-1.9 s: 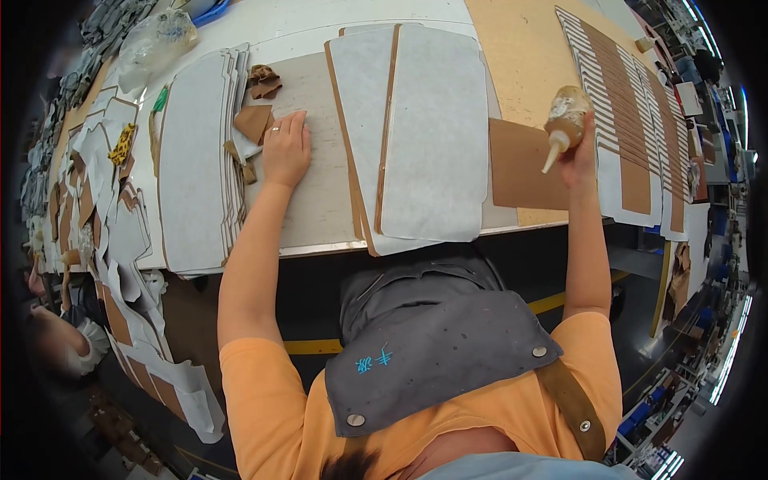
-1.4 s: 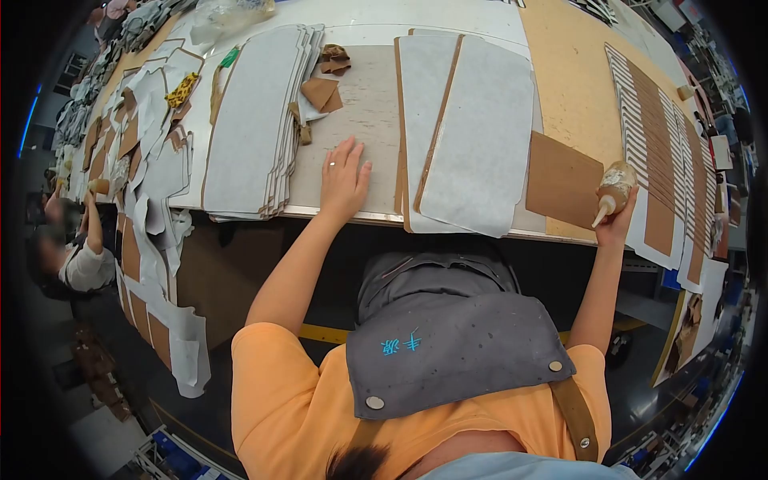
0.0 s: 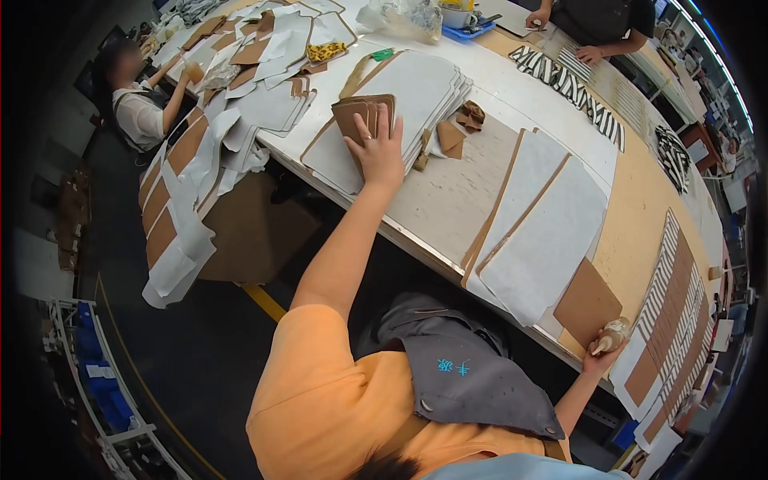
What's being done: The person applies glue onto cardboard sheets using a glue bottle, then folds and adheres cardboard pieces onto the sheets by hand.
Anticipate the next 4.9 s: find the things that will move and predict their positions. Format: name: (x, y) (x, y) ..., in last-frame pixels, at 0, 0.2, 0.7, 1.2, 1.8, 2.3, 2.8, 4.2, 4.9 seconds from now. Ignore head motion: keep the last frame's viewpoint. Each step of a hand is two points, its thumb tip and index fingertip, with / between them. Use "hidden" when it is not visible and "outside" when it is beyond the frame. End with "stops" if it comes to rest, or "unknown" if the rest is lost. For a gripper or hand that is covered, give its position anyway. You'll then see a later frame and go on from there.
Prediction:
thick stack of white-backed brown sheets: (396, 108) (395, 111) (391, 115) (389, 123) stops
folded brown scrap: (450, 139) (450, 139) (450, 139) (450, 139) (450, 139) (490, 152) stops
left hand: (391, 149)/(391, 118) (389, 157)/(386, 141) (407, 182)/(395, 160) (421, 201)/(416, 182) (442, 191)/(444, 172) (473, 177)/(478, 161) (474, 181)/(475, 168) (442, 219)/(446, 209) (458, 202)/(463, 191)
right hand: (629, 337)/(613, 327) (629, 341)/(614, 328) (628, 345)/(613, 329) (627, 346)/(612, 330) (628, 345)/(612, 328) (627, 346)/(611, 330) (628, 345)/(612, 329) (629, 356)/(619, 335) (627, 354)/(614, 329)

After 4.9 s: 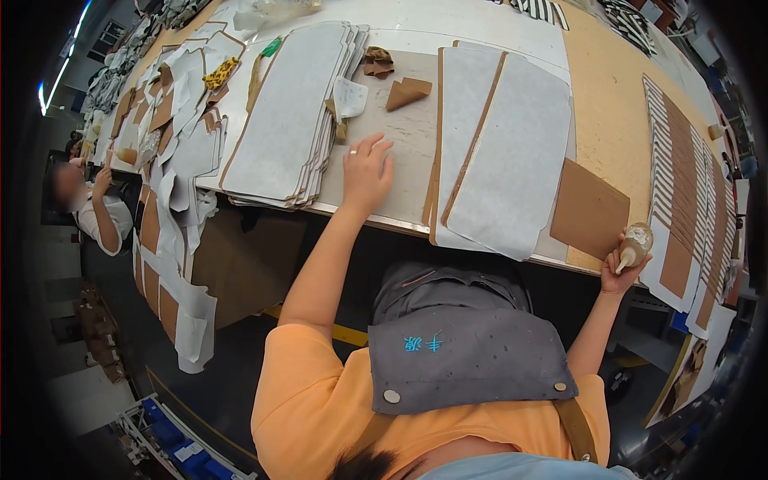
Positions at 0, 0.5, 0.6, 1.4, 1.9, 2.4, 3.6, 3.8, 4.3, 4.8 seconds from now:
glue bottle: (634, 245) (634, 243) (635, 243) (611, 166) (588, 154) (608, 179) (629, 218) (631, 220) (632, 227) (628, 229)
folded brown scrap: (407, 92) (381, 96) (371, 103) (394, 102) (391, 101) (387, 98) (389, 106) stops
white paper tag with cloth tie: (349, 97) (349, 97) (349, 97) (349, 97) (349, 97) (349, 97) (354, 93) (364, 116) (381, 135) (382, 133)
left hand: (390, 159)/(391, 145) (388, 108)/(368, 96) (376, 115)/(357, 104) (384, 134)/(386, 122) (391, 139)/(393, 130) (391, 139)/(391, 127) (328, 100)/(335, 102) (346, 109)/(349, 115) (358, 123)/(355, 121) (387, 169)/(389, 151)
right hand: (650, 255)/(627, 228) (649, 252)/(624, 228) (650, 252)/(625, 227) (633, 170)/(610, 154) (611, 153)/(588, 147) (631, 180)/(606, 168) (650, 223)/(628, 205) (652, 226)/(632, 207) (652, 233)/(631, 213) (649, 234)/(627, 215)

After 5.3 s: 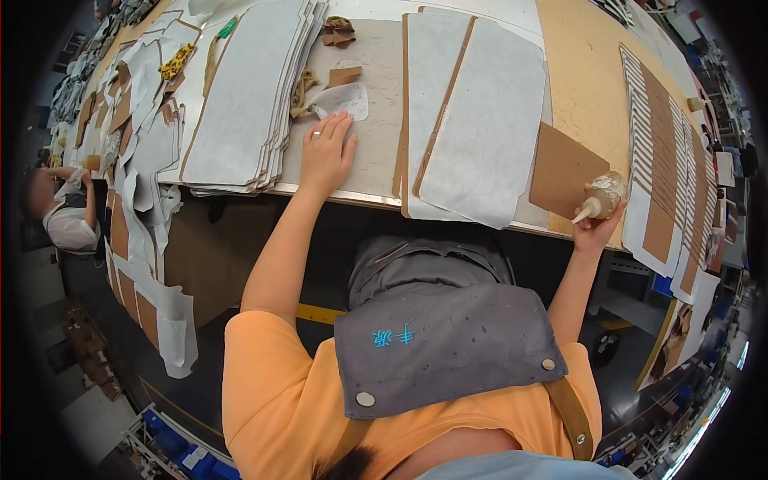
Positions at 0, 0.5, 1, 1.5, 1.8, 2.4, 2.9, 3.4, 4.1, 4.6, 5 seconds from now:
white paper tag with cloth tie: (343, 102) (343, 102) (343, 101) (344, 98) (342, 87) stops
left hand: (353, 139)/(348, 121) (352, 140)/(348, 123) (351, 139)/(347, 123) (353, 135)/(346, 113) (355, 120)/(344, 100) (356, 121)/(350, 109) (356, 156)/(352, 143) (347, 152)/(342, 138) (332, 156)/(326, 141) (321, 159)/(320, 145) (323, 158)/(322, 148)

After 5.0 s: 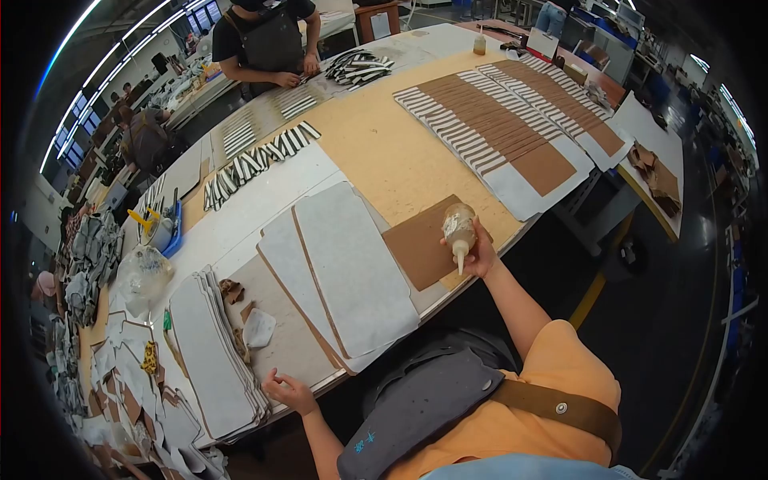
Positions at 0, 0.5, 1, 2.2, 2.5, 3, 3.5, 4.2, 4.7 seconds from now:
glue bottle: (458, 230) (459, 232) (456, 232) (501, 210) stops
right hand: (476, 216)/(448, 228) (476, 215)/(448, 225) (475, 218)/(443, 225) (474, 132)/(476, 120) unknown

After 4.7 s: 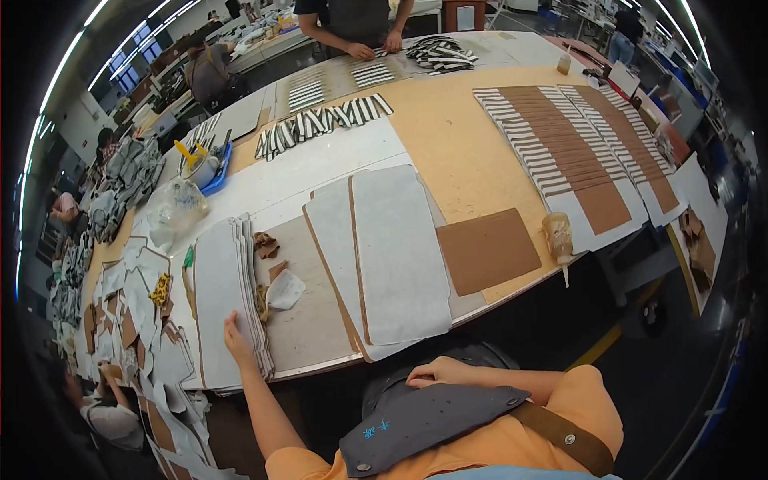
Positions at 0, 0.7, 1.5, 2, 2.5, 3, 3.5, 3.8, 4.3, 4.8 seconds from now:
left hand: (230, 319)/(233, 311) (216, 381)/(218, 366) (224, 375)/(221, 364) (269, 310)/(263, 298) (308, 307)/(302, 297) (297, 309)/(291, 301) (295, 314)/(284, 304) (294, 315)/(285, 304) (290, 313)/(287, 304) (286, 316)/(281, 309)
right hand: (412, 384)/(411, 382) (413, 387)/(411, 384) (412, 379)/(408, 379) (412, 378)/(408, 377) (413, 376)/(409, 375) (410, 375)/(400, 359) (414, 372)/(398, 352) (414, 367)/(400, 355) (406, 362)/(401, 360) (413, 343)/(427, 355)

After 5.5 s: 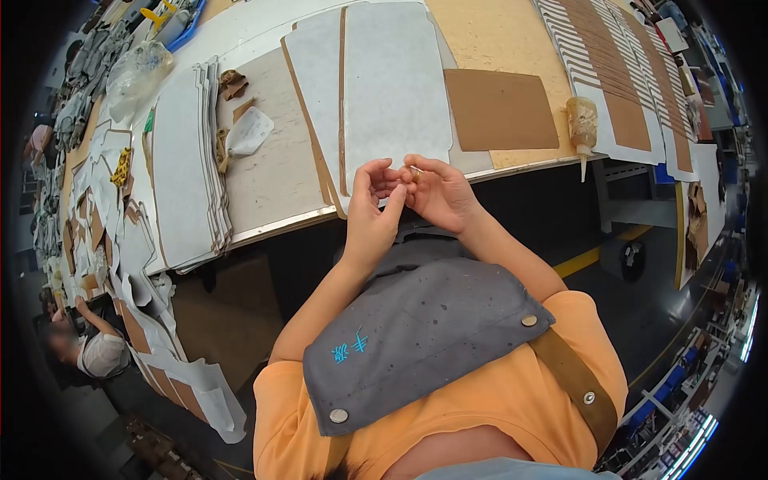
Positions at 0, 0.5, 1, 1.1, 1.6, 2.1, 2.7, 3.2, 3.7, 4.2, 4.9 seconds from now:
left hand: (401, 187)/(392, 162) (405, 189)/(392, 164) (408, 197)/(391, 167) (406, 195)/(388, 164) (398, 190)/(387, 164) (399, 192)/(390, 166) (404, 198)/(395, 188) stops

